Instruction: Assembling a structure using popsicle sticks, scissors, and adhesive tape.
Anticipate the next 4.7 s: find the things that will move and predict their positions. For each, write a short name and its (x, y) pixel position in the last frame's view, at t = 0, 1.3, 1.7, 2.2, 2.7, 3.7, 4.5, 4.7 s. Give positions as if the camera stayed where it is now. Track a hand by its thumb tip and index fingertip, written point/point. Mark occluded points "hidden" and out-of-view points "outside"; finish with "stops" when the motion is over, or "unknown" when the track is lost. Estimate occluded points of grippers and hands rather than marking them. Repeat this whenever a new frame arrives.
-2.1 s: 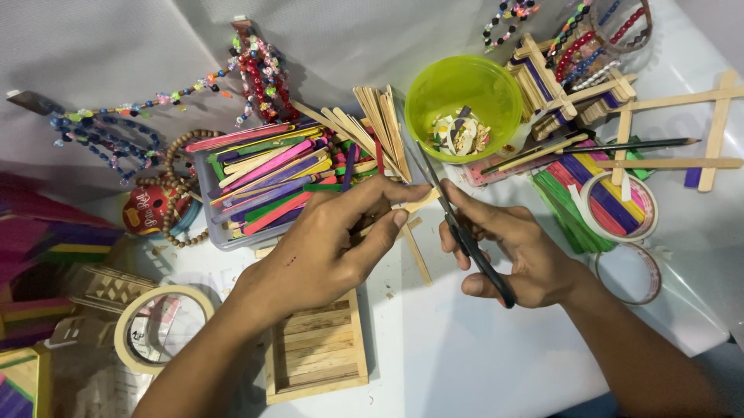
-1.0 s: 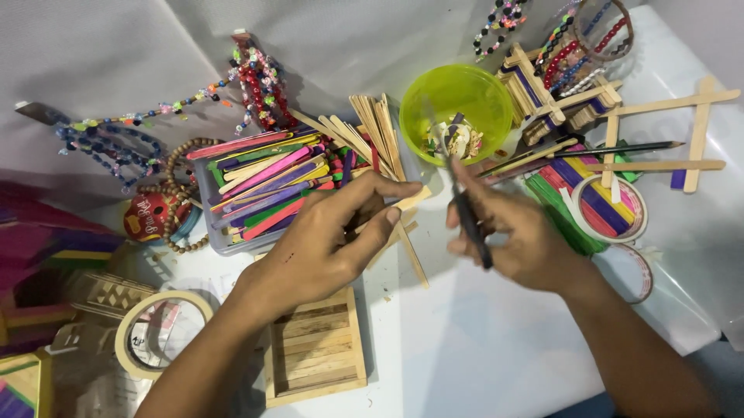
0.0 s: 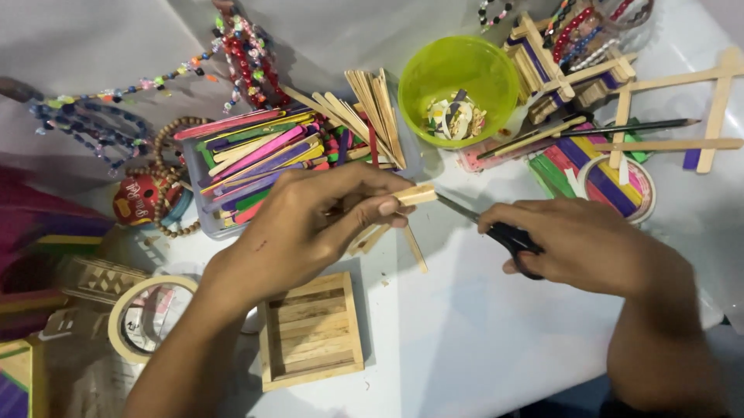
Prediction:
black and red scissors: (494, 230) (477, 223) (477, 223) (477, 223) (476, 225) (530, 171) (508, 175) (479, 210)
small bunch of plain popsicle sticks: (407, 199) (377, 182) (386, 197) (449, 218) (399, 203) (414, 212) (416, 204) (412, 203)
left hand: (393, 208)/(407, 192) (384, 184)/(385, 124) (391, 201)/(401, 157) (387, 188)/(407, 176) (411, 192)/(416, 207) (416, 223)/(431, 218) (417, 221)/(442, 200) (413, 218)/(429, 188)
right hand: (525, 267)/(486, 236) (484, 246)/(452, 176) (479, 252)/(448, 162) (448, 230)/(459, 171) (484, 256)/(477, 218) (472, 228)/(499, 187) (468, 225)/(482, 158) (462, 287)/(484, 197)

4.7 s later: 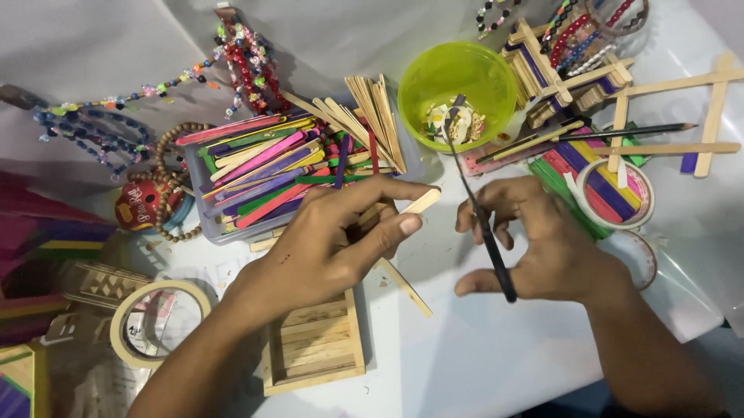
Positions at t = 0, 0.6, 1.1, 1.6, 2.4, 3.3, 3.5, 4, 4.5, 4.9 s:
black and red scissors: (479, 215) (455, 233) (454, 231) (451, 233) (454, 243) (462, 229) (496, 220) stops
small bunch of plain popsicle sticks: (413, 209) (409, 207) (406, 203) (404, 208) (410, 218) (393, 221) (417, 228) (413, 235) (404, 224) (422, 211)
left hand: (413, 224)/(429, 194) (412, 217)/(420, 206) (411, 212)/(418, 208) (409, 214)/(412, 216) (415, 223)/(417, 234) (406, 208)/(397, 178) (430, 222)/(420, 188) (410, 196)/(434, 202) (369, 175)/(402, 217) (407, 196)/(412, 147)
right hand: (462, 291)/(484, 201) (450, 303)/(455, 222) (446, 298)/(449, 219) (446, 302)/(448, 222) (445, 312)/(452, 233) (487, 241)/(464, 202) (428, 272)/(432, 241) (409, 270)/(431, 235) (413, 250)/(425, 227) (429, 248)/(438, 215)

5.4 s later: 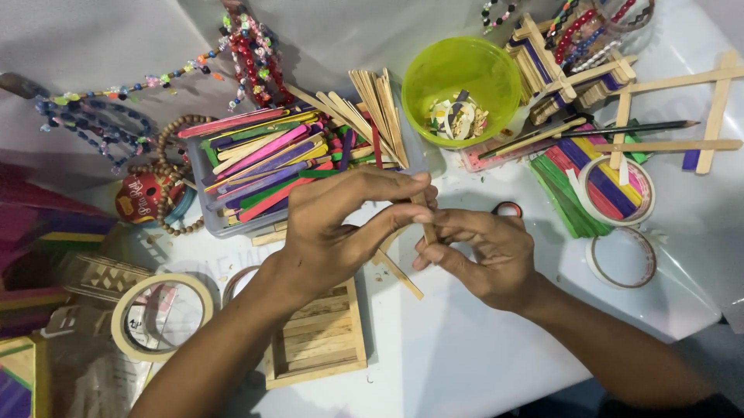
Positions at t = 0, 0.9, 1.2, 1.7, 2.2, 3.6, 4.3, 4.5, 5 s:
black and red scissors: (502, 214) (502, 214) (502, 214) (502, 214) (502, 214) (502, 214) (502, 214) (502, 214) (471, 227)
small bunch of plain popsicle sticks: (424, 218) (429, 214) (429, 218) (411, 199) (446, 199) (452, 234) (452, 234) (443, 228) (423, 215)
left hand: (424, 216)/(417, 190) (433, 230)/(412, 209) (432, 230)/(418, 212) (385, 169)/(359, 161) (405, 187)/(369, 185) (424, 262)/(425, 259) (445, 245)/(445, 257) (438, 238)/(437, 252) (413, 224)/(437, 214)
right hand: (428, 254)/(433, 217) (431, 238)/(448, 223) (432, 236)/(446, 221) (427, 253)/(449, 220) (497, 210)/(497, 200) (490, 207)/(480, 196) (463, 232)/(457, 217) (481, 234)/(469, 186) (494, 252)/(459, 219)

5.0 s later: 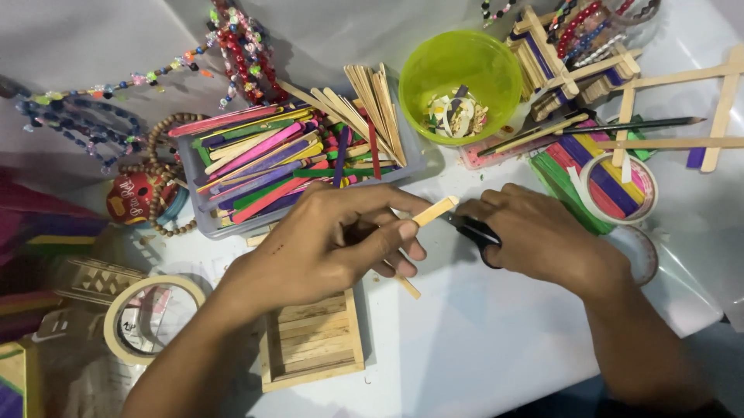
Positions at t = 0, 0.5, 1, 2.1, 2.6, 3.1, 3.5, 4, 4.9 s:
black and red scissors: (471, 229) (492, 239) (481, 204) (454, 223) (455, 226) (453, 222) (448, 225) (447, 221) (521, 153)
small bunch of plain popsicle sticks: (421, 219) (388, 203) (396, 194) (405, 198) (407, 201) (406, 202) (403, 203) (404, 203) (402, 217)
left hand: (411, 229)/(436, 218) (383, 212)/(398, 216) (384, 206)/(409, 179) (390, 208)/(425, 181) (396, 210)/(428, 183) (395, 212)/(425, 186) (392, 214)/(422, 187) (396, 212)/(423, 189) (390, 231)/(417, 198)
right hand: (494, 251)/(458, 218) (531, 266)/(488, 229) (493, 273)/(485, 164) (472, 282)/(454, 176) (464, 281)/(451, 174) (462, 276)/(444, 178) (456, 275)/(439, 182) (455, 273)/(440, 180) (505, 200)/(515, 115)

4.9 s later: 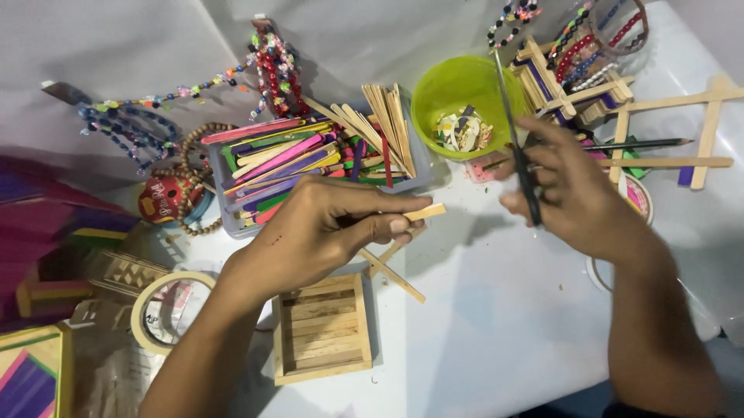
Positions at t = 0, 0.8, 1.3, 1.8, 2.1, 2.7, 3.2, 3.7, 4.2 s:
black and red scissors: (520, 163) (503, 237) stops
thin, nearly empty tape roll: hidden hidden (267, 296) (267, 296) (247, 357) (250, 356) (265, 338) stops
small bunch of plain popsicle sticks: (413, 216) (351, 263) (412, 267) (393, 268) (426, 260) (396, 261) (432, 279) (415, 283) (415, 283)
short plain popsicle stick: hidden (374, 235) (374, 235) (374, 235) (374, 235) (379, 231) (386, 229) (386, 229) (405, 238)
plain popsicle stick with dark spot: hidden (413, 234) (413, 234) (413, 234) (413, 237) (386, 240) (406, 236) (390, 237) (407, 244)
left hand: (402, 227)/(427, 199) (365, 271)/(372, 253) (390, 276)/(403, 261) (256, 343)/(263, 316) (272, 372)/(258, 345) (271, 367)/(260, 340) (257, 325)/(265, 316) (235, 330)/(236, 313) (240, 347)/(239, 323)
right hand: (507, 209)/(517, 132) (402, 281)/(406, 265) (451, 257)/(446, 252) (422, 277)/(409, 266) (443, 254)/(441, 250) (417, 228)/(419, 239) (439, 276)/(436, 268) (417, 251)/(409, 234) (430, 241)/(436, 249)

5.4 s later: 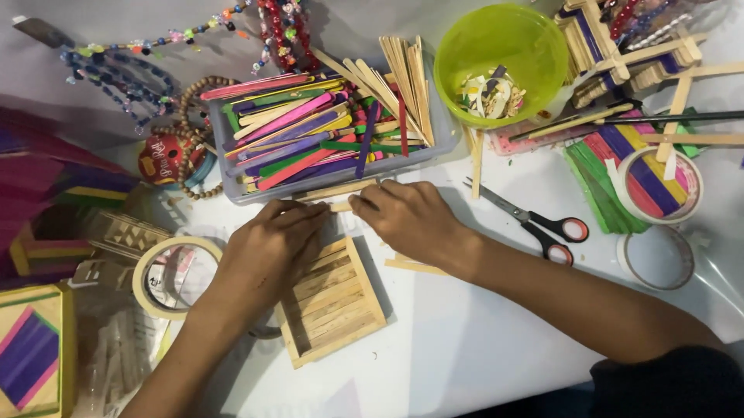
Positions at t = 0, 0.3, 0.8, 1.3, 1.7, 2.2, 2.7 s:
square wooden stick tray: (330, 302) (330, 302) (330, 302) (330, 302) (310, 308) (317, 310) (317, 310)
thin, nearly empty tape roll: (265, 323) (265, 323) (265, 323) (261, 305) (214, 300) (337, 258) (425, 200)
left hand: (317, 235)/(325, 223) (324, 237)/(321, 226) (294, 239)/(308, 223) (251, 318)/(248, 276) (193, 294)/(206, 270) (300, 250)/(305, 232) (337, 210)/(337, 190)
right hand: (359, 209)/(357, 203) (386, 199)/(387, 203) (364, 215)/(368, 203) (374, 182)/(371, 197) (431, 263)/(426, 231) (387, 293)/(375, 216) (453, 189)/(460, 180)

